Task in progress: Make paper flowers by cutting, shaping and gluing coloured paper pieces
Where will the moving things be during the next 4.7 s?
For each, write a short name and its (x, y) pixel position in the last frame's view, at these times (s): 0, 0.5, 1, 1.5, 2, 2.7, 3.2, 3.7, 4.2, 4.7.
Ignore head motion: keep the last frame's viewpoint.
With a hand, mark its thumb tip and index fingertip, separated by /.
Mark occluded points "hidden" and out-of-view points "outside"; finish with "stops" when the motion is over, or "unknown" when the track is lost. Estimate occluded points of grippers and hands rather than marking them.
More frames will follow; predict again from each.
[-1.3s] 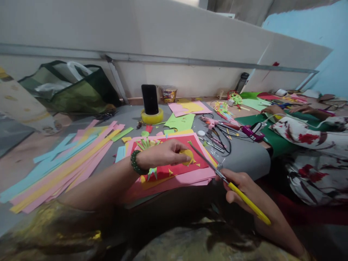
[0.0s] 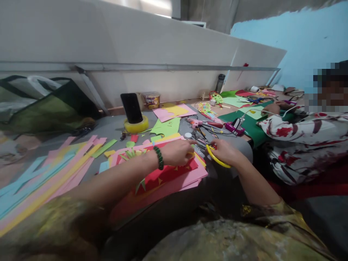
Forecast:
scissors with yellow and red handles: (208, 146) (202, 143) (195, 142) (200, 142) stops
yellow paper circle: (191, 154) (192, 192) (193, 191) (160, 158) (164, 165) (165, 167) (166, 166) (166, 165) hidden hidden
pink hot glue gun: (195, 123) (195, 123) (195, 123) (195, 123) (196, 113) (189, 118) (189, 118) (201, 99) (225, 60) (198, 108)
left hand: (186, 158)/(184, 164) (191, 194)/(190, 202) (192, 194)/(192, 201) (164, 156)/(158, 167) (166, 165)/(161, 176) (168, 167)/(162, 177) (168, 168)/(162, 178) (165, 166)/(165, 176) (191, 148)/(189, 155) (197, 155)/(197, 160)
right hand: (206, 149)/(208, 150) (204, 144)/(203, 140) (198, 140)/(199, 142) (212, 114)/(208, 117) (193, 115)/(195, 114) (189, 125)/(191, 123) (188, 124)/(190, 124) unknown

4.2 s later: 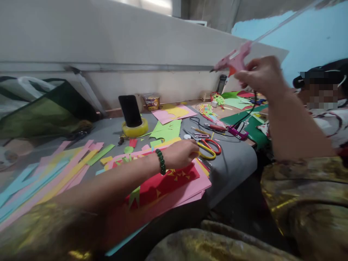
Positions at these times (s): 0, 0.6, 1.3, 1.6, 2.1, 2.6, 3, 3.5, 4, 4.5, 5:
yellow paper circle: hidden hidden hidden hidden (165, 192) (164, 191) (149, 170) (136, 156) (139, 158) (147, 163) (145, 160)
yellow paper circle: (164, 162) (164, 162) (164, 162) (164, 162) (164, 162) (164, 162) (164, 162) (164, 162) (161, 161) (152, 159) (148, 157)
pink hot glue gun: (234, 61) (200, 111) (198, 115) (198, 116) (199, 117) (197, 117) (196, 117) (191, 121) stops
left hand: (194, 156)/(192, 163) (200, 162)/(200, 168) (164, 198)/(168, 203) (160, 192)/(164, 199) (162, 192)/(163, 201) (162, 192)/(164, 202) (154, 169)/(147, 183) (144, 158)/(140, 158) (146, 158)/(141, 161) (151, 153)/(147, 163) (151, 155)/(147, 162)
right hand: (236, 77)/(239, 81) (201, 121)/(204, 118) (199, 124)/(201, 122) (198, 126)/(201, 124) (198, 125)/(203, 126) (195, 125)/(201, 127) (196, 124)/(204, 128) (166, 159)/(165, 155) (164, 164)/(165, 159) (153, 167)/(145, 150) (149, 160)/(149, 148)

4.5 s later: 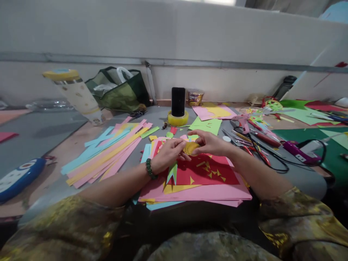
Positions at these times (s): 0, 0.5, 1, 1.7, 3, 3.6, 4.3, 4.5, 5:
yellow paper circle: (188, 149) (187, 146) (184, 143) (187, 147) (187, 150) (187, 150) (186, 147) stops
yellow paper circle: (191, 148) (189, 145) (197, 138) (188, 147) (188, 149) (187, 149) (186, 147) stops
left hand: (195, 141)/(188, 149) (194, 143)/(187, 148) (189, 138)/(183, 146) (194, 145)/(187, 151) (197, 147)/(189, 152) (195, 147)/(189, 149) (194, 143)/(186, 149) (193, 143)/(185, 148) (192, 156)/(190, 139)
right hand: (191, 155)/(185, 138) (190, 148)/(190, 136) (193, 143)/(198, 137) (185, 155)/(181, 138) (184, 159)/(182, 145) (187, 147)/(186, 141) (190, 144)/(187, 142) (190, 143)/(187, 142) (188, 146)/(189, 140)

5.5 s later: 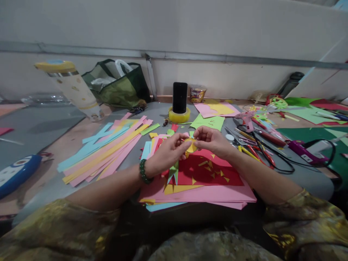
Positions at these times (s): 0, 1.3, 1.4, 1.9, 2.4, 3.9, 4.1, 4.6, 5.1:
yellow paper circle: (191, 146) (189, 146) (189, 147) (188, 148) (190, 150) (191, 153) (191, 153) (190, 147) (188, 145)
yellow paper circle: (191, 146) (190, 146) (189, 147) (188, 148) (190, 150) (191, 153) (191, 153) (190, 147) (188, 145)
left hand: (196, 146)/(191, 141) (194, 151)/(188, 146) (194, 150)/(188, 144) (192, 150)/(189, 147) (195, 149)/(189, 150) (193, 155)/(187, 159) (195, 157)/(189, 158) (197, 152)/(188, 153) (193, 147)/(185, 148)
right hand: (191, 146)/(194, 139) (192, 147)/(191, 146) (192, 147)/(192, 146) (192, 147)/(191, 149) (192, 149)/(191, 154) (189, 148)/(192, 142) (188, 148)/(191, 138) (195, 140)/(194, 137) (194, 148)/(191, 151)

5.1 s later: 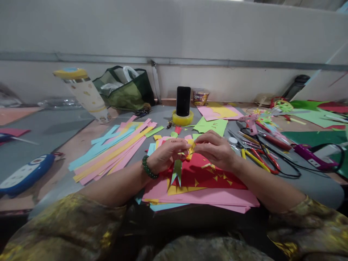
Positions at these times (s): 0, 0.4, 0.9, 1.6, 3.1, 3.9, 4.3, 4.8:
scissors with yellow and red handles: (252, 154) (252, 154) (252, 154) (252, 154) (252, 154) (251, 154) (263, 146) (313, 135)
yellow paper circle: (190, 147) (190, 149) (191, 149) (191, 145) (187, 144) (188, 143) (188, 141) (189, 144)
yellow paper circle: (190, 147) (190, 149) (191, 149) (191, 145) (187, 144) (188, 143) (188, 141) (189, 144)
left hand: (195, 149)/(188, 150) (198, 149)/(189, 152) (199, 147)/(190, 152) (199, 147)/(192, 148) (197, 144)/(187, 147) stops
right hand: (196, 150)/(194, 153) (196, 150)/(190, 153) (199, 149)/(191, 155) (195, 147)/(201, 145) (244, 127)/(244, 130) (254, 162)/(253, 154) (266, 162)/(267, 148) (292, 145)/(284, 133)

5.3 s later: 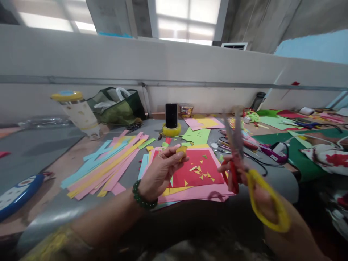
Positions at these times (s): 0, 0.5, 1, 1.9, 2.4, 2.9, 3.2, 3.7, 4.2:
scissors with yellow and red handles: (234, 163) (210, 192) (207, 195) (205, 196) (222, 193) (230, 176) (225, 176) (226, 211) (228, 213)
yellow paper circle: (182, 150) (190, 164) (185, 165) (186, 165) (184, 164) (198, 182) (195, 173) (179, 168) (180, 170)
yellow paper circle: (182, 150) (190, 164) (185, 165) (186, 165) (184, 164) (198, 182) (195, 173) (179, 168) (180, 170)
left hand: (189, 153)/(180, 152) (194, 163)/(184, 164) (186, 166)/(181, 165) (193, 166)/(184, 167) (194, 166)/(183, 166) (210, 183)/(200, 186) (204, 175)/(197, 177) (188, 168)/(183, 171) (188, 169)/(185, 174)

